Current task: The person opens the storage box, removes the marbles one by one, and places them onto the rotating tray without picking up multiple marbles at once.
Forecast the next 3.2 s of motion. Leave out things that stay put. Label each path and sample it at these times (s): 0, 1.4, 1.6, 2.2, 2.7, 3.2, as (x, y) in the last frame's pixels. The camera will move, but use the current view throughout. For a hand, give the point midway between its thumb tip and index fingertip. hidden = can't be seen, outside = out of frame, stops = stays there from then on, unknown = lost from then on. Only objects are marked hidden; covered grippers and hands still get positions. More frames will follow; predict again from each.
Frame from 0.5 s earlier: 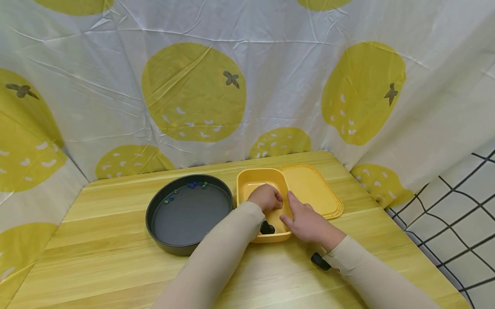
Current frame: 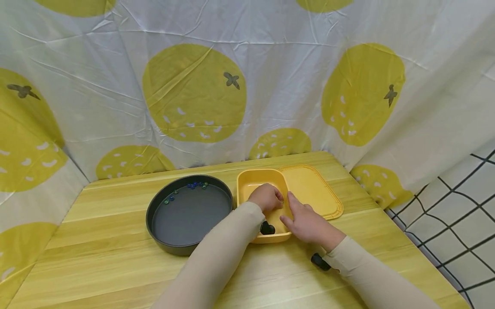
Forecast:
small glass marble: hidden (249, 179) (232, 181) (199, 186) (187, 190) (184, 191)
left hand: (288, 205) (255, 181) (240, 182) (206, 187) (193, 191) (190, 192)

